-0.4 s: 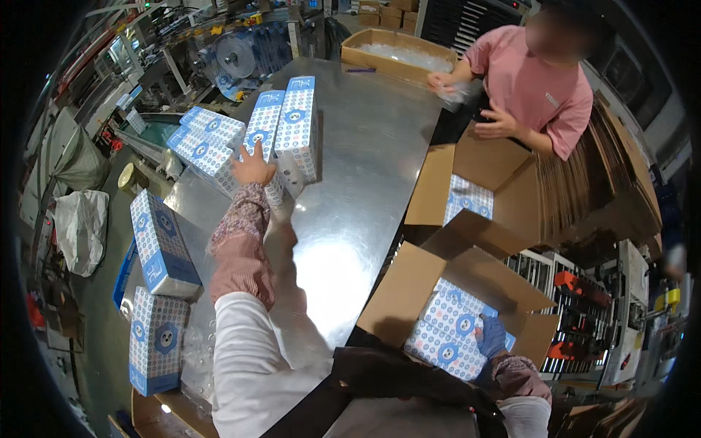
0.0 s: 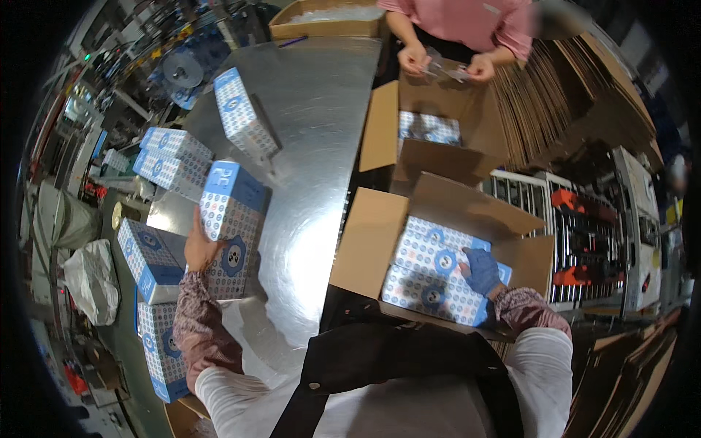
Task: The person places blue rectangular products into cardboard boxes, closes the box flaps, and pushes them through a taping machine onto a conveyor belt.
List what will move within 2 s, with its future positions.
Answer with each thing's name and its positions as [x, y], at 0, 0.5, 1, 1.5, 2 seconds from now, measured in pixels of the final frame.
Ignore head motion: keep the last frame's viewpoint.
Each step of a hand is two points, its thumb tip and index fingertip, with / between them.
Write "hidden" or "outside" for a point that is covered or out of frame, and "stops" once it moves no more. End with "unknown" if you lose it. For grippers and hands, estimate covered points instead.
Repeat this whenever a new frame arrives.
blue and white patterned product box: [231, 228] [484, 232] [461, 231] [504, 243] [504, 243]
brown cardboard box with flaps: [444, 261] [444, 261] [465, 259] [486, 267] [479, 272]
left hand: [227, 246]/[198, 209] [457, 258]/[496, 233] [426, 257]/[430, 231] [441, 292]/[445, 257] [448, 257]/[432, 226]
right hand: [462, 266]/[466, 249] [455, 270]/[451, 258] [527, 288]/[528, 284] [525, 290]/[528, 290] [533, 252]/[533, 254]

